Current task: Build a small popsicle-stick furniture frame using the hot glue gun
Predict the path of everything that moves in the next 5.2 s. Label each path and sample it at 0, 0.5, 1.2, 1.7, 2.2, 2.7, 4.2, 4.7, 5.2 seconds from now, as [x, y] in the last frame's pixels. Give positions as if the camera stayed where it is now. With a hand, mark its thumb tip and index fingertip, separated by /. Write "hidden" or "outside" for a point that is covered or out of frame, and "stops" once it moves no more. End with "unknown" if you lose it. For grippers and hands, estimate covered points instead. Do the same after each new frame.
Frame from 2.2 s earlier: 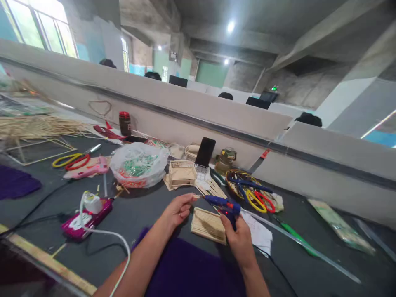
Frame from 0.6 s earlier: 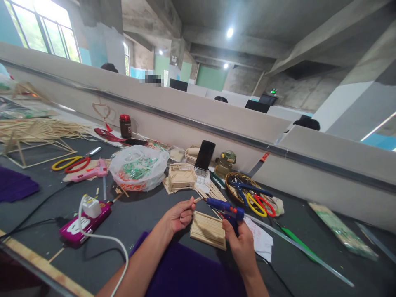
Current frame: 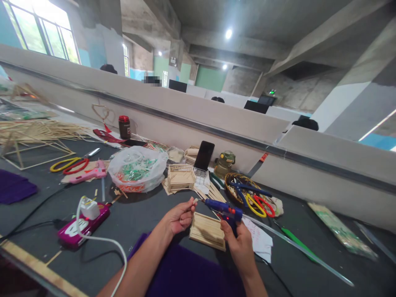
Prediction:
blue hot glue gun: [226, 210] [226, 211] [226, 211] [226, 210] [226, 210] [224, 211] [267, 239] stops
short wooden stick: [195, 201] [194, 201] [195, 201] [195, 201] [195, 200] [194, 200] [197, 210] stops
left hand: [193, 199]/[196, 205] [195, 199]/[196, 205] [194, 199]/[197, 205] [193, 200]/[196, 203] [193, 200]/[194, 202] [192, 200]/[194, 201] [200, 204]/[203, 203] stops

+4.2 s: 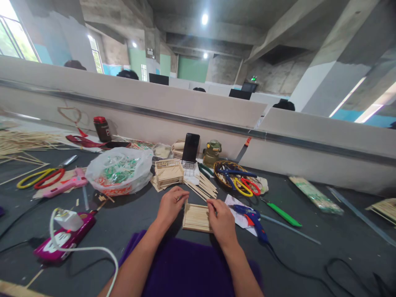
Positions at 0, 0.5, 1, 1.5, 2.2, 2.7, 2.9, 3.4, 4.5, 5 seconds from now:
right hand: [212, 204]/[206, 203] [213, 204]/[207, 204] [213, 205]/[207, 203] [213, 205]/[206, 204] [223, 207]/[217, 204] [220, 210]/[214, 209] stops

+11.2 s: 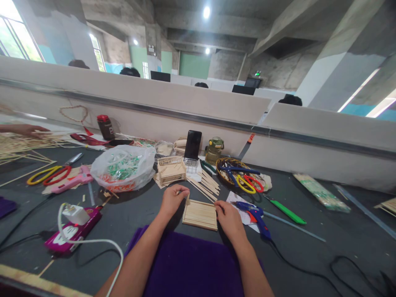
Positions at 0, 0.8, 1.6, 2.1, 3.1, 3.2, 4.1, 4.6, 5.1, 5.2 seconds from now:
left hand: [188, 192]/[189, 192] [188, 192]/[189, 192] [187, 192]/[189, 192] [187, 192]/[189, 192] [188, 192]/[189, 192] [187, 192]/[189, 192] [188, 191]/[188, 192] [190, 191]/[180, 194] stops
right hand: [219, 207]/[214, 206] [219, 207]/[214, 206] [219, 207]/[214, 207] [219, 207]/[214, 207] [219, 207]/[214, 207] [219, 207]/[213, 207] [219, 207]/[213, 206] [226, 201]/[221, 199] [223, 203]/[217, 201] [222, 203]/[217, 202]

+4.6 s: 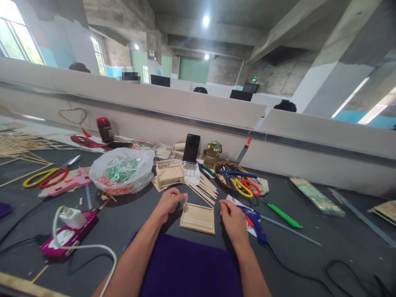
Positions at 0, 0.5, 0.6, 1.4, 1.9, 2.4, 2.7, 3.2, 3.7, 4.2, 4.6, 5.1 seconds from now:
right hand: [224, 205]/[219, 203] [221, 206]/[215, 205] [220, 206]/[215, 205] [219, 207]/[213, 206] [219, 206]/[213, 206] [218, 207]/[212, 206] [217, 207]/[211, 207] stops

